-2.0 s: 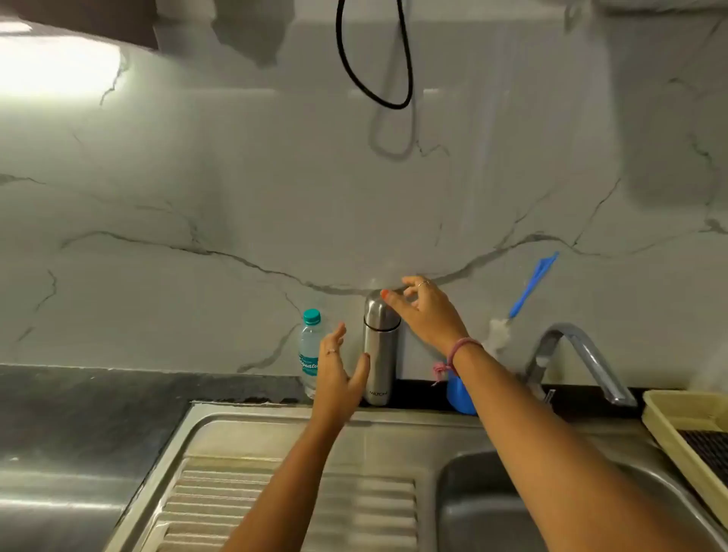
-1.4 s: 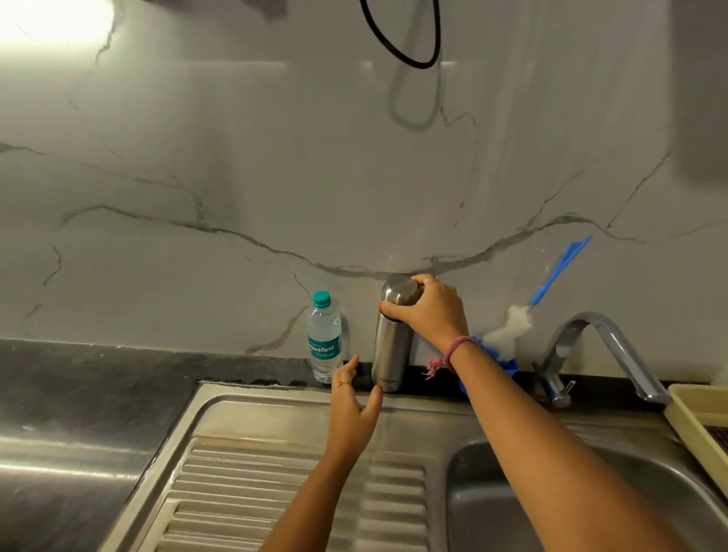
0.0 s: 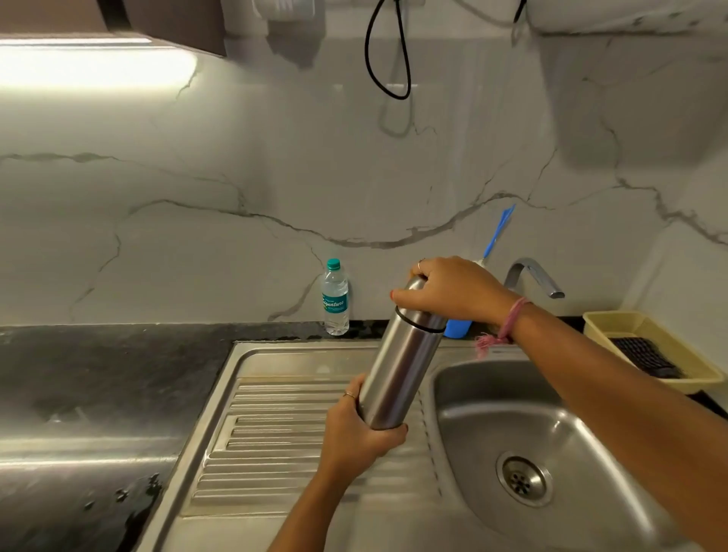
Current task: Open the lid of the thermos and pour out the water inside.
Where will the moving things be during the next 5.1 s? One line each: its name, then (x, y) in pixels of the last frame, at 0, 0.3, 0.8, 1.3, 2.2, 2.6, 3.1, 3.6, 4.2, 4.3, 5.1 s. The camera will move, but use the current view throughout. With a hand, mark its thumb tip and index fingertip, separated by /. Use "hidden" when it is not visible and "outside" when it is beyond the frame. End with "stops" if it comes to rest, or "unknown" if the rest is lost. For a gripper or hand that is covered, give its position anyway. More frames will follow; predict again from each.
steel thermos body: (398, 372) (393, 368) (398, 372) (387, 372) (363, 380) (345, 390) (337, 391) (341, 393) (345, 388) (348, 387) (362, 379)
steel thermos cup lid: (423, 305) (419, 298) (428, 298) (396, 295) (379, 276) (400, 318) (397, 394) (394, 401) (385, 402) stops
black thermos stopper: hidden hidden hidden hidden (383, 311) (361, 324) (352, 324) (353, 327) (360, 312) (365, 311) (369, 292)
left hand: (408, 433)/(383, 376) (401, 436)/(382, 378) (405, 438)/(387, 378) (397, 436)/(377, 384) (369, 440)/(350, 394) (354, 446)/(336, 401) (350, 439)/(330, 394) (352, 443)/(333, 399) (362, 441)/(337, 392) (364, 444)/(339, 392) (370, 455)/(354, 401)
right hand: (392, 290)/(412, 293) (389, 285)/(397, 285) (397, 307)/(420, 296) (391, 314)/(382, 287) (386, 298)/(365, 268) (396, 325)/(403, 300) (384, 409)/(405, 376) (385, 421)/(402, 380) (329, 310)/(344, 305) (334, 310)/(347, 305) (347, 303)/(342, 289)

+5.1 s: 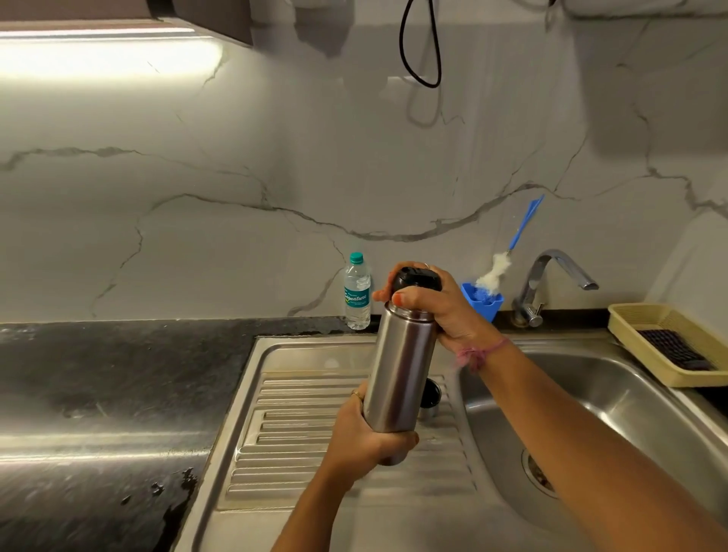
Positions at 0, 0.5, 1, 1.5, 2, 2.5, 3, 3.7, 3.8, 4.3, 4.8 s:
steel thermos body: (399, 372) (390, 365) (397, 370) (396, 372) (396, 373) (394, 375) (390, 375) (374, 374) (369, 375) (346, 383) (341, 384)
black thermos stopper: (416, 283) (414, 280) (426, 295) (426, 295) (423, 296) (421, 297) (417, 299) (451, 275) (450, 293) (437, 428) (434, 445)
left hand: (414, 448)/(394, 395) (400, 429)/(381, 379) (401, 439)/(385, 382) (401, 438)/(383, 383) (404, 439)/(382, 384) (402, 441)/(381, 386) (397, 440)/(376, 386) (390, 443)/(365, 396) (389, 443)/(362, 397) (376, 445)/(347, 409) (374, 446)/(344, 411)
right hand: (396, 295)/(386, 281) (395, 294)/(405, 286) (441, 319)/(396, 283) (431, 322)/(398, 281) (408, 308)/(409, 293) (416, 315)/(395, 288) (423, 320)/(383, 278) (444, 302)/(448, 266) (443, 316)/(452, 287) (427, 454)/(435, 421) (420, 467)/(432, 427)

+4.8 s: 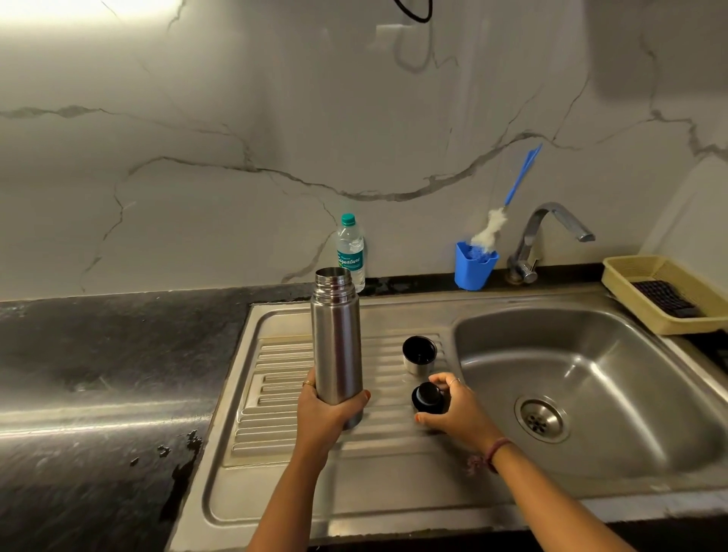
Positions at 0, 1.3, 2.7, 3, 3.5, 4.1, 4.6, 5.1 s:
steel thermos body: (337, 345) (468, 316) outside outside outside outside (716, 322) (703, 335)
left hand: (371, 402)/(341, 370) (482, 387)/(459, 346) (508, 407)/(509, 400) (512, 407)/(514, 401) (518, 405)/(520, 399) (518, 401)/(520, 396) (519, 403)/(519, 397) (530, 404)/(528, 398)
right hand: (417, 419)/(428, 382) (450, 343)/(459, 298) outside/(714, 374) outside/(718, 369) outside (713, 340)/(688, 324) (694, 348)/(655, 324) (686, 357)/(642, 331)

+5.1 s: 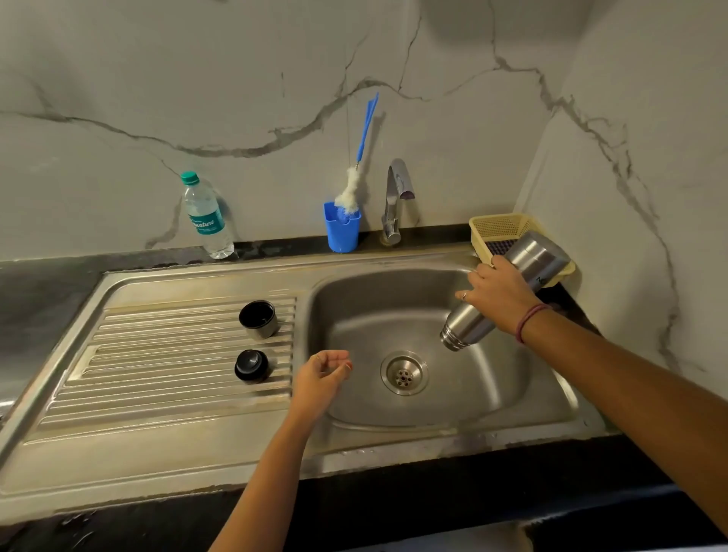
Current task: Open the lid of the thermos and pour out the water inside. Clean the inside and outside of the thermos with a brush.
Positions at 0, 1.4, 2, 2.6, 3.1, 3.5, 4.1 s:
steel thermos body: (505, 290) (335, 281) (324, 276) (321, 279) (328, 287) (345, 308) (375, 308)
blue and white bottle brush: (356, 168) (356, 168) (356, 168) (354, 152) (363, 88) (391, 129) (463, 214)
left hand: (347, 363)/(348, 356) (344, 257)/(326, 248) (334, 257)/(315, 246) (333, 263)/(311, 253) (343, 271)/(315, 255) (363, 301)/(335, 273) (402, 305)/(380, 257)
right hand: (489, 312)/(459, 288) (332, 262)/(358, 240) (361, 143)/(370, 148) (352, 130)/(354, 135) (364, 54)/(366, 58) (389, 94)/(387, 87) (467, 180)/(468, 175)

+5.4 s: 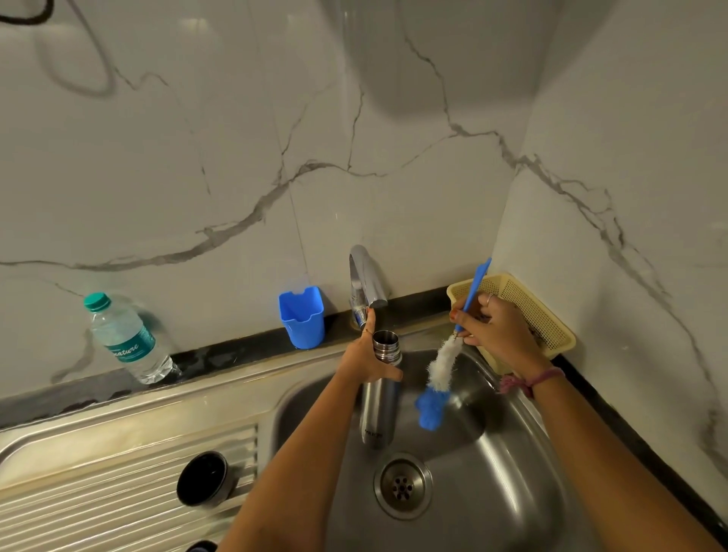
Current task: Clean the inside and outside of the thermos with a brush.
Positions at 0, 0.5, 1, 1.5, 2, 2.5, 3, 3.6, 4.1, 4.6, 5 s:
steel thermos body: (381, 394) (377, 394) (372, 395) (376, 402) (370, 403) (353, 409) (353, 411) (359, 408) (356, 402) (356, 397) (364, 393)
blue and white bottle brush: (454, 339) (454, 343) (452, 345) (447, 348) (465, 378) (479, 419) (511, 379) (476, 324) (464, 317) (445, 318) (426, 332)
left hand: (403, 376)/(366, 309) (399, 377)/(361, 310) (397, 381)/(362, 314) (392, 402)/(368, 358) (394, 404)/(372, 363) (380, 411)/(362, 369) (381, 415)/(362, 370) (385, 412)/(371, 369) (381, 407)/(367, 358) (383, 401)/(372, 353) (387, 400)/(377, 354)
right hand: (454, 313)/(455, 309) (454, 321)/(455, 315) (451, 324)/(451, 316) (444, 328)/(440, 325) (482, 336)/(467, 347) (508, 444)/(495, 396) (520, 373)/(513, 369) (490, 304)/(454, 301) (464, 321)/(449, 307) (447, 317)/(438, 312) (425, 336)/(431, 329)

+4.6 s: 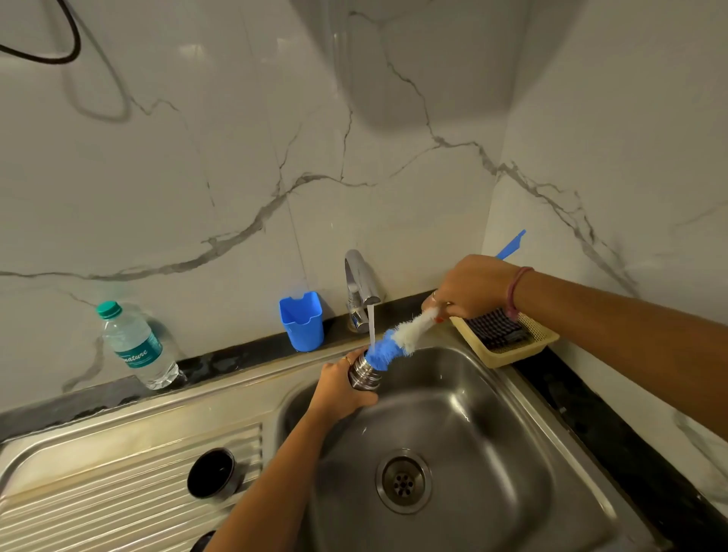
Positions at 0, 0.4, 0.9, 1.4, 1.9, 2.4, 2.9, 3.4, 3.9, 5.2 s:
blue and white bottle brush: (433, 313) (417, 326) (398, 333) (389, 332) (389, 334) (402, 340) (388, 336) (385, 340) (387, 350) (385, 343)
right hand: (435, 311)/(428, 308) (416, 330)/(422, 325) (402, 332)/(397, 322) (396, 330)/(402, 322) (390, 337)/(407, 332) (387, 345)/(417, 338) (385, 347)/(396, 324) (390, 319)/(395, 315) (396, 331)/(408, 341) (388, 313)/(365, 303)

